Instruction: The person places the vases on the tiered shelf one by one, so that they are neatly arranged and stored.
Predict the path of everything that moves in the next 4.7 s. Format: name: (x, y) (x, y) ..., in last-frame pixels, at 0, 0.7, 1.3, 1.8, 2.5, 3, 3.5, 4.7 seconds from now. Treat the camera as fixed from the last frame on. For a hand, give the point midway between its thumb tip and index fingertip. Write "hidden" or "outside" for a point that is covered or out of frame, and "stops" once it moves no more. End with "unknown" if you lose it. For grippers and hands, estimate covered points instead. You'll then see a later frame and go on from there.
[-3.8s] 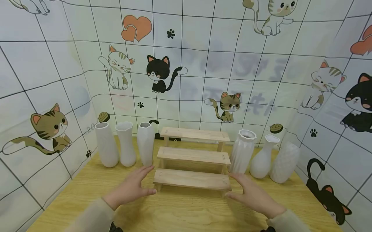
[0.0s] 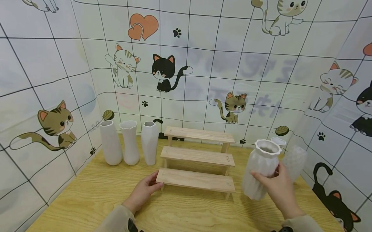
white ribbed vase: (260, 169) (250, 166) (231, 162) (220, 161) (212, 161) (210, 160) stops
right hand: (262, 165) (251, 160) (234, 156) (222, 157) (215, 157) stops

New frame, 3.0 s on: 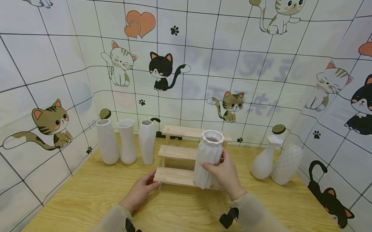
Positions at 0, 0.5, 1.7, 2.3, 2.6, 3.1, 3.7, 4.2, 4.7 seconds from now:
left hand: (161, 175) (161, 175) (161, 175) (161, 175) (161, 175) (161, 175) (161, 175) (160, 175) (150, 164)
right hand: (210, 155) (210, 155) (210, 155) (229, 160) (233, 166) (233, 175) (229, 179) stops

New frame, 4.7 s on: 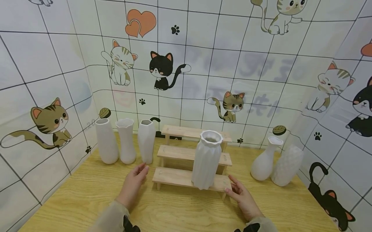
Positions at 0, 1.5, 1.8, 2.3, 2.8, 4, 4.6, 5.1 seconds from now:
white faceted hexagonal vase: (146, 141) (146, 142) (147, 142) (146, 145) (144, 149) (145, 147) (159, 149) (171, 150)
left hand: (150, 164) (149, 142) (150, 142) (150, 145) (148, 150) (149, 148) (163, 151) (175, 152)

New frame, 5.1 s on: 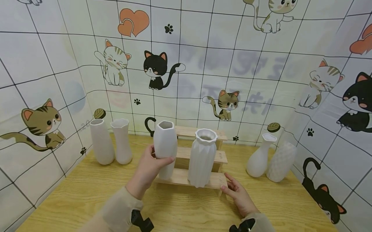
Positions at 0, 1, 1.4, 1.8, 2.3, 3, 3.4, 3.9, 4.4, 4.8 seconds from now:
white faceted hexagonal vase: (166, 150) (176, 152) (178, 153) stops
left hand: (170, 152) (181, 153) (183, 153) (184, 154) (185, 154) (185, 154) (185, 154) (178, 157) (143, 153) (124, 146)

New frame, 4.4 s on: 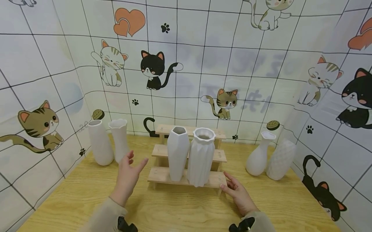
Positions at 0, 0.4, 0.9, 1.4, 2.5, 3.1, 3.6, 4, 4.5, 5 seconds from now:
white vase with flared wavy rim: (120, 141) (120, 141) (121, 142) (121, 141) (122, 142) (122, 142) (125, 138) (124, 134) (131, 126) (145, 124)
left hand: (141, 153) (122, 147) (120, 143) (121, 144) (125, 145) (126, 149) (129, 145) (130, 141) (136, 133) (150, 132)

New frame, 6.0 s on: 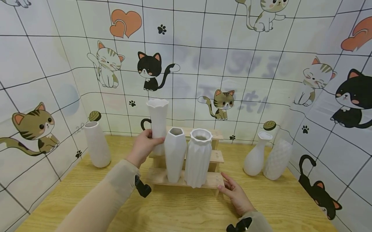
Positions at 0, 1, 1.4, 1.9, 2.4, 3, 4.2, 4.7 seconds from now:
white vase with flared wavy rim: (159, 127) (165, 127) (167, 126) (169, 126) stops
left hand: (163, 135) (168, 137) (170, 136) (172, 137) (171, 137) (171, 138) (153, 147) (147, 163)

